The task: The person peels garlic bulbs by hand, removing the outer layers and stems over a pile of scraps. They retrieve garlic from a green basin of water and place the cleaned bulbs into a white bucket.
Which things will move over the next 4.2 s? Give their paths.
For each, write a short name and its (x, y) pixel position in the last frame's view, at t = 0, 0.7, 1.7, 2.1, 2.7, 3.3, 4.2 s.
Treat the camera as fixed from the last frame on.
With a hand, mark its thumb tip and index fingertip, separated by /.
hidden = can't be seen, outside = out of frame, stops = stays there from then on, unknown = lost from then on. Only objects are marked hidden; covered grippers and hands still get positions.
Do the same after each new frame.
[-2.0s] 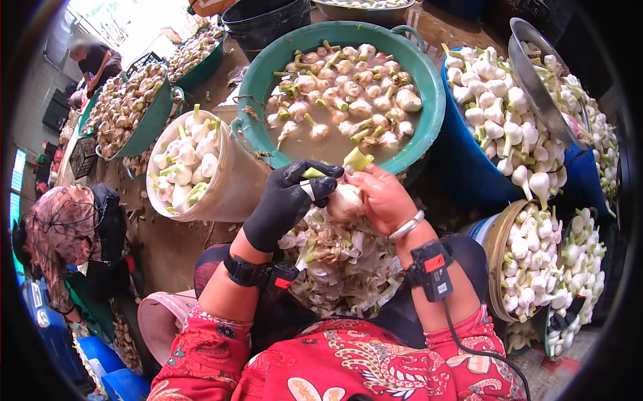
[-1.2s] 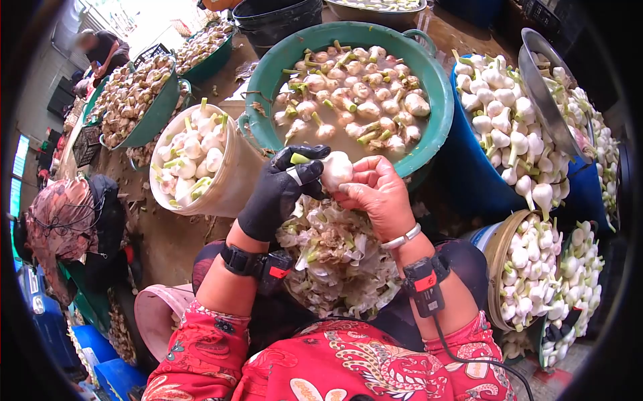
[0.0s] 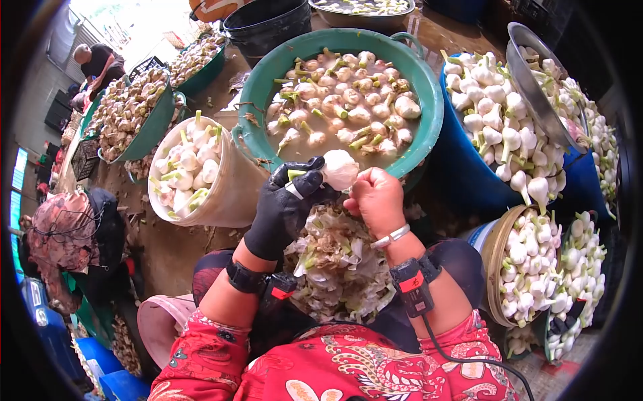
garlic bulb with green stem: hidden hidden hidden (338, 163) (333, 182) (331, 189) (339, 199)
left hand: (314, 177)/(317, 167) (303, 177)/(310, 165) (308, 132)/(316, 124) (318, 166)/(321, 154) (306, 177)/(319, 173) (310, 191)/(315, 181) (319, 192)/(321, 181)
right hand: (359, 177)/(355, 178) (355, 176)/(351, 182) (379, 163)/(378, 153) (346, 182)/(349, 143) (335, 187)/(337, 162) (341, 180)/(333, 179) (347, 186)/(331, 200)

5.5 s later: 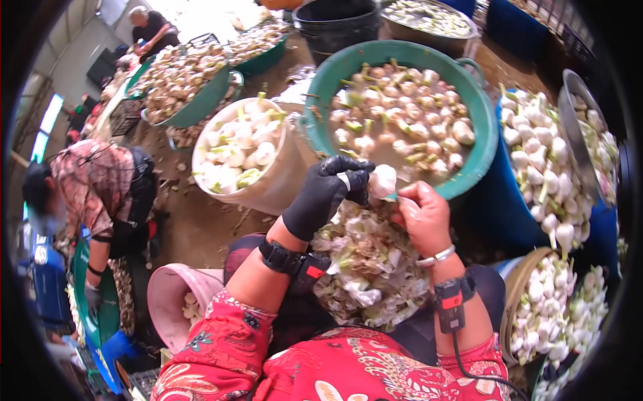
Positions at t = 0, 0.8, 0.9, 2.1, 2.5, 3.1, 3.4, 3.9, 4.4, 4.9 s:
small garlic bulb with thin stem: hidden (374, 161) (374, 164) (418, 192) (411, 206) (412, 203) (412, 201) (400, 184) (163, 226) hidden
left hand: (354, 171)/(363, 166) (361, 157)/(372, 157) (358, 166)/(357, 163) (388, 191)/(395, 186) (382, 199)/(393, 189) (380, 190)/(386, 174) (384, 197)/(391, 185) (374, 192)/(387, 170) (162, 231)/(166, 225) (287, 150)/(294, 139)
right hand: (397, 197)/(398, 193) (432, 181)/(428, 174) (434, 180)/(431, 174) (408, 193)/(406, 176) (411, 197)/(396, 204) (410, 198)/(394, 203) (404, 192)/(398, 186) (386, 218)/(397, 219) (411, 184)/(407, 187) (419, 186)/(416, 183)

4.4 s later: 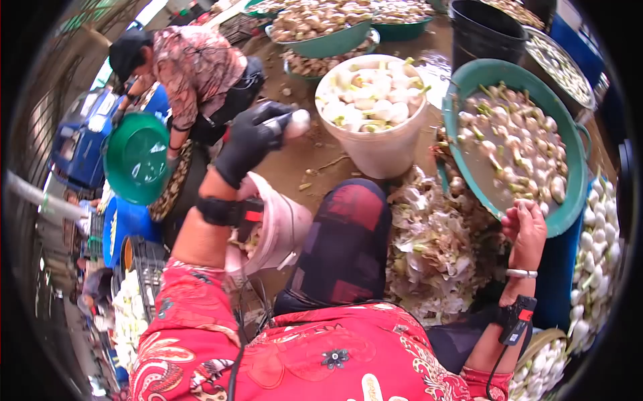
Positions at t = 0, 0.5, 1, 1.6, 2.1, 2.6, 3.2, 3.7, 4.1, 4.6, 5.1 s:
large garlic bulb with green stem: hidden hidden (504, 162) (520, 208) (521, 208) (519, 221) (509, 222) (514, 220) (496, 195) (506, 189) hidden
left hand: (284, 129)/(289, 126) (445, 118)/(452, 113) (502, 158)/(501, 155) (516, 179)/(513, 188) (511, 187)/(510, 194) (505, 201)/(514, 190) (498, 206)/(505, 197) (504, 196)/(509, 186) (495, 163)/(497, 164) (493, 180)/(503, 164) (357, 68)/(358, 67)
right hand: (522, 205)/(517, 205) (526, 210)/(524, 207) (539, 207)/(539, 203) (523, 208)/(523, 190) (534, 204)/(524, 193) (532, 212)/(512, 202) (524, 212)/(508, 204) (527, 211)/(512, 197) (507, 222)/(509, 214) (502, 211)/(509, 201) (523, 204)/(523, 202)

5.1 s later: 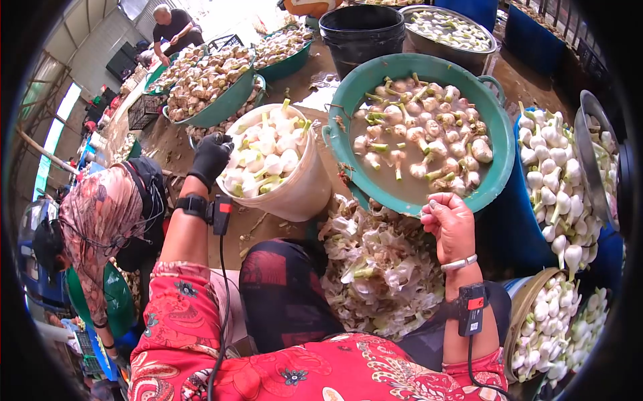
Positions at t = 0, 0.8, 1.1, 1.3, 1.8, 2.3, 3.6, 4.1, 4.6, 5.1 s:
garlic bulb with green stem: hidden (420, 176) (444, 186) (449, 199) (430, 206) (425, 228) (416, 208) (408, 200) (428, 196) (424, 187)
left hand: (231, 140)/(233, 137) (430, 173)/(425, 171) (441, 172)/(439, 172) (438, 179)/(438, 184) (414, 192)/(420, 192) (406, 217)/(416, 210) (408, 196)/(412, 187) (399, 181)/(403, 179) (423, 213)/(425, 202) (409, 191)/(410, 182)
right hand: (434, 201)/(433, 199) (486, 195)/(485, 192) (479, 198)/(482, 190) (435, 213)/(456, 180) (434, 206)/(432, 189) (434, 213)/(418, 217) (424, 216)/(428, 204) (421, 228)/(423, 229) (441, 204)/(438, 211) (433, 212)/(431, 219)

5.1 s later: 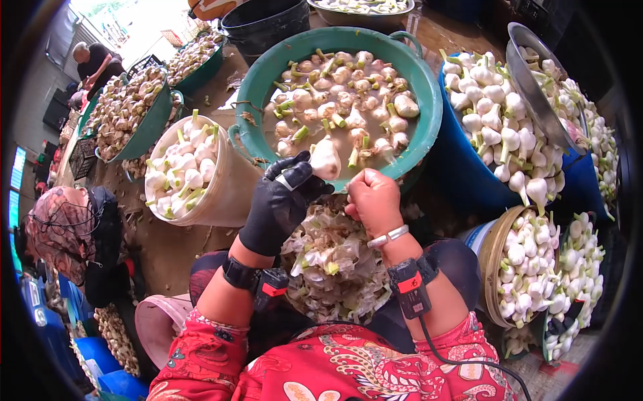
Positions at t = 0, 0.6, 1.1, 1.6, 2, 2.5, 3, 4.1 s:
garlic bulb with green stem: (325, 160) (324, 165) (304, 162) (156, 132) hidden hidden hidden hidden
garlic bulb with thick green stem: hidden (285, 149) (285, 149) (285, 149) (285, 149) (308, 151) (342, 178) (346, 191)
left hand: (308, 169)/(308, 159) (309, 178)/(313, 170) (278, 173)/(291, 168) (154, 141)/(155, 134) (252, 136)/(254, 130) (312, 143)/(306, 139) (312, 164)/(319, 167) (326, 194)/(333, 171)
right hand: (351, 183)/(350, 191) (339, 175)/(342, 175) (327, 206)/(328, 209) (310, 219)/(300, 209) (302, 201)/(308, 207) (343, 186)/(347, 177) (336, 185)/(338, 161) (360, 173)/(338, 177)

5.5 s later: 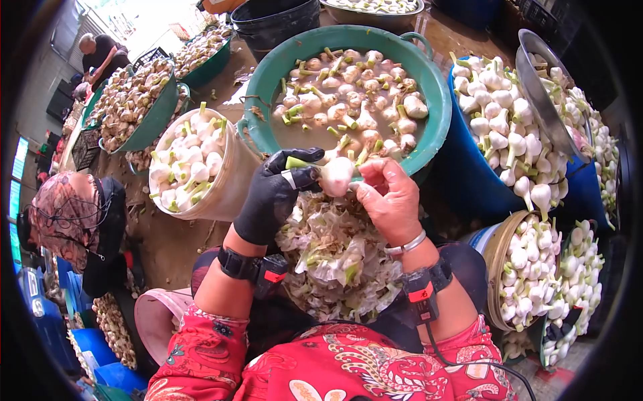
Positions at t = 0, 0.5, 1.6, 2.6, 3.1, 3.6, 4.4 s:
garlic bulb with thick green stem: (337, 176) (329, 172) (336, 161) hidden hidden hidden hidden
garlic bulb with green stem: hidden hidden hidden hidden hidden (361, 167) (352, 177)
left hand: (310, 174)/(315, 155) (303, 171)/(310, 155) (317, 178)/(326, 157) (168, 149)/(169, 148) (338, 157)/(331, 146) (346, 154)/(353, 157) (331, 172)/(338, 168)
right hand: (354, 187)/(361, 177) (360, 192)/(369, 193) (359, 164)/(361, 162) (337, 193)/(338, 194) (358, 195)/(359, 184) (349, 190)/(363, 152) (354, 174)/(350, 160)

